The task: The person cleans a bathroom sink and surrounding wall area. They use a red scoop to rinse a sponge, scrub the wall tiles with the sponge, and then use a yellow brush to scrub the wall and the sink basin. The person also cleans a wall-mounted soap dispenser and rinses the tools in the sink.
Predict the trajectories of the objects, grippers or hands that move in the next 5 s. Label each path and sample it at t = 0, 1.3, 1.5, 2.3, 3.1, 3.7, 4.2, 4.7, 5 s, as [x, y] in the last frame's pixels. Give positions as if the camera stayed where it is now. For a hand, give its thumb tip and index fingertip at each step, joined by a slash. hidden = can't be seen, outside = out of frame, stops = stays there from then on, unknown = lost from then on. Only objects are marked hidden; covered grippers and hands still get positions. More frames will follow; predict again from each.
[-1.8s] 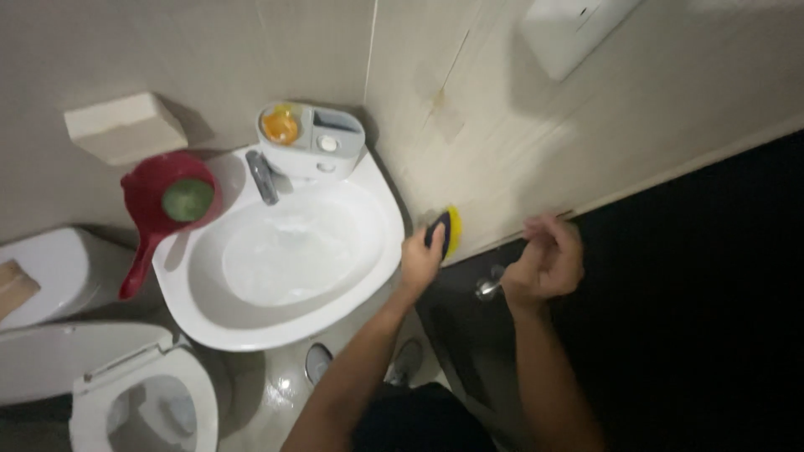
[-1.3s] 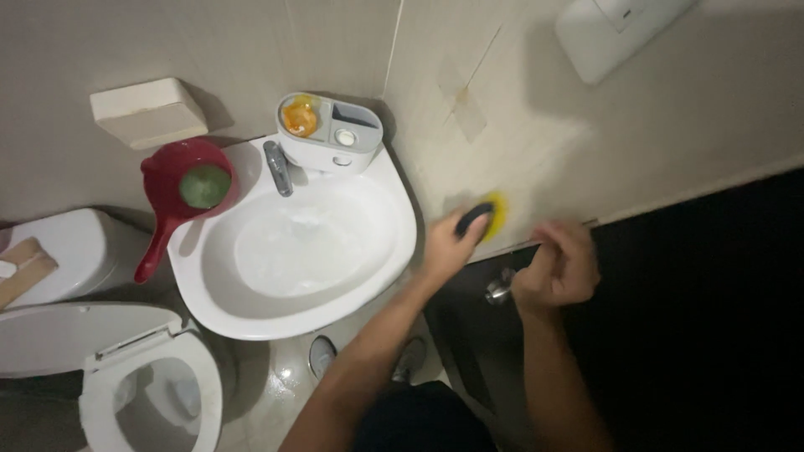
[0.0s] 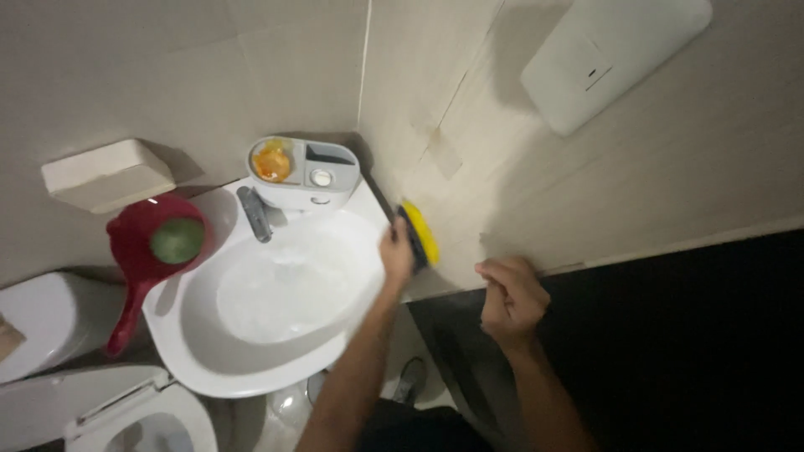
yellow-bristled scrub brush with dark handle: [416, 235] [435, 266] [429, 218] [387, 194] [399, 218] [330, 286] [192, 308] [87, 309] [58, 283]
left hand: [401, 219]/[407, 224] [421, 249]/[422, 252] [419, 199]/[424, 210] [384, 186]/[374, 190] [392, 204]/[388, 206] [339, 290]/[339, 295] [198, 327]/[202, 319] [96, 329]/[110, 313] [87, 310]/[72, 292]
right hand: [502, 271]/[486, 263] [486, 280]/[471, 272] [489, 282]/[475, 273] [490, 273]/[475, 268] [488, 275]/[475, 269] [357, 290]/[344, 284] [229, 288]/[219, 281] [114, 274]/[109, 271] [79, 289]/[93, 282]

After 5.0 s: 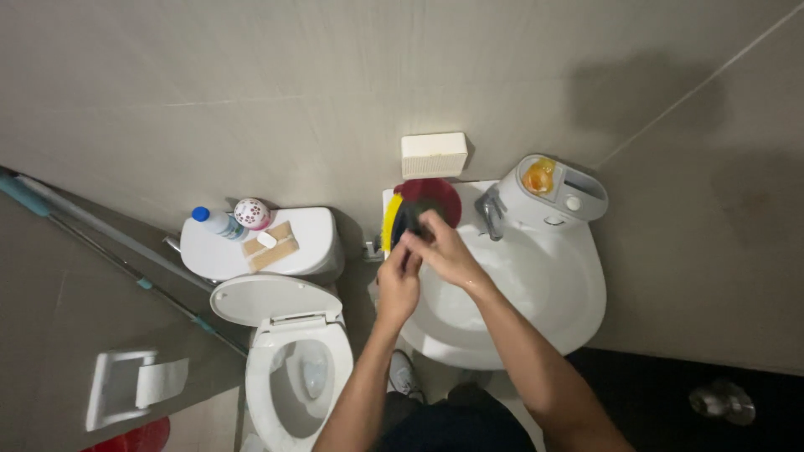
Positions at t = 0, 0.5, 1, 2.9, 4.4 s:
yellow-bristled scrub brush with dark handle: [400, 223] [438, 234] [488, 295] outside outside
left hand: [414, 253]/[406, 234] [428, 266]/[427, 256] [473, 321]/[464, 293] outside outside
right hand: [410, 234]/[414, 231] [444, 226]/[450, 212] [499, 306]/[487, 283] outside outside

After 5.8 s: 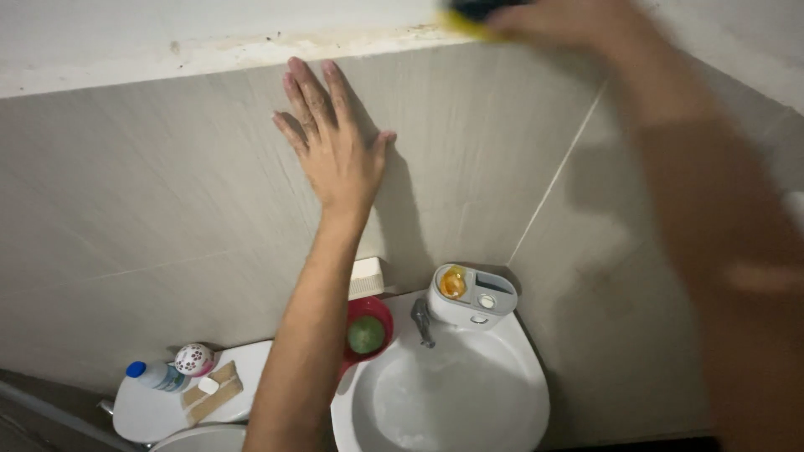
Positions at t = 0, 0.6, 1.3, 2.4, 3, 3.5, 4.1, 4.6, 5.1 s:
yellow-bristled scrub brush with dark handle: [490, 15] [378, 20] [230, 43] [306, 37] [273, 27] [258, 59] [262, 67] [516, 9] [397, 30]
left hand: [390, 136]/[323, 69] [347, 132]/[282, 74] [313, 144]/[230, 95] [207, 158]/[120, 100] [201, 160]/[128, 96] [193, 166]/[131, 100] [217, 149]/[151, 76] [297, 134]/[269, 60] [410, 118]/[375, 42]
right hand: [487, 34]/[505, 14] [391, 43]/[407, 21] [238, 65]/[232, 16] [282, 65]/[290, 18] [264, 50]/[283, 27] [269, 87]/[233, 74] [274, 87]/[233, 51] [507, 21]/[533, 6] [405, 49]/[414, 16]

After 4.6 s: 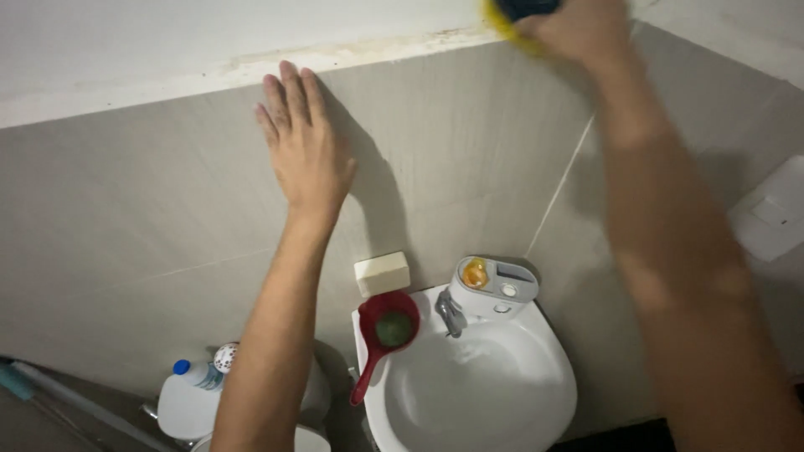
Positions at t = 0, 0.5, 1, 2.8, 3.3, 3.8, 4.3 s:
yellow-bristled scrub brush with dark handle: [524, 18] [416, 41] [557, 22] hidden outside outside outside
left hand: [325, 141]/[301, 73] [429, 121]/[396, 52] [442, 115]/[439, 49] [508, 47]/[496, 30] [513, 89]/[525, 17] [510, 101]/[527, 16] [747, 161]/[787, 55]
right hand: [516, 29]/[540, 15] [423, 58]/[431, 28] [552, 40]/[567, 21] unknown

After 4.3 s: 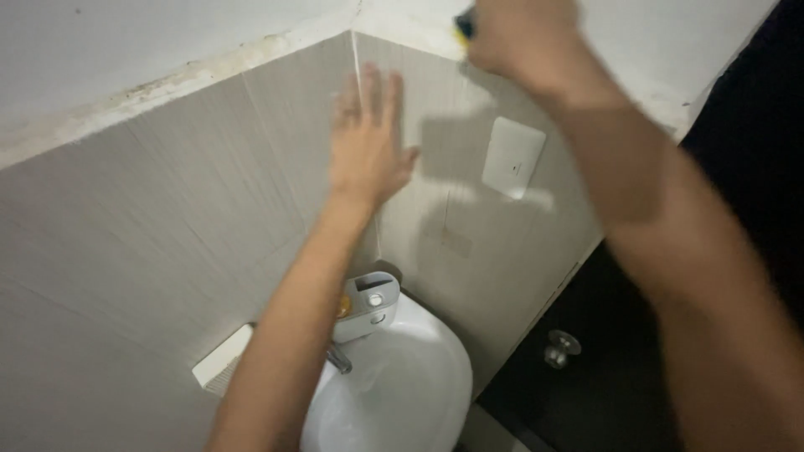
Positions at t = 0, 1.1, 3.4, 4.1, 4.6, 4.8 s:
yellow-bristled scrub brush with dark handle: [469, 28] [554, 60] [165, 229] outside outside outside
left hand: [418, 149]/[388, 71] [460, 135]/[440, 48] [46, 361]/outside outside outside outside
right hand: [479, 50]/[485, 29] [555, 75]/[571, 52] [106, 300]/[74, 289] outside outside [332, 431]/[324, 432]

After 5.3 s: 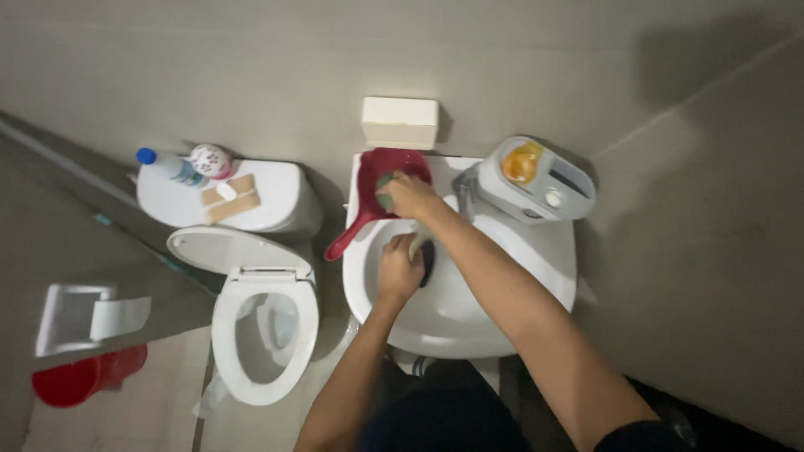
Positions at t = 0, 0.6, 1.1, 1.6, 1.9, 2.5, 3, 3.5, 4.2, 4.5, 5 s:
yellow-bristled scrub brush with dark handle: [423, 261] [442, 256] stops
round green sponge: [389, 192] [390, 182] [450, 227] [628, 202] [614, 225] [620, 285] [562, 285] [562, 271] [574, 278] [569, 286] [571, 278]
white and grey dispenser caddy with orange insert: [538, 182] [538, 182] [538, 182] [557, 187] [554, 198] [556, 250] [542, 254] [548, 239] [552, 234] stops
left hand: [417, 252]/[413, 233] [382, 220]/[374, 204] [422, 211]/[423, 195] [572, 218]/[505, 202] [572, 207]/[507, 195] [551, 261]/[514, 220] [546, 267]/[503, 229] [529, 248]/[497, 221] [542, 259]/[504, 212] [546, 264]/[515, 216] [543, 259]/[510, 212]
right hand: [391, 210]/[377, 193] [389, 182]/[392, 185] [459, 228]/[445, 217] [616, 201]/[632, 183] [604, 226]/[609, 212] [618, 289]/[617, 260] [570, 295]/[564, 278] [569, 278]/[566, 263] [579, 286]/[574, 275] [572, 276]/[576, 270] [573, 278]/[580, 273]

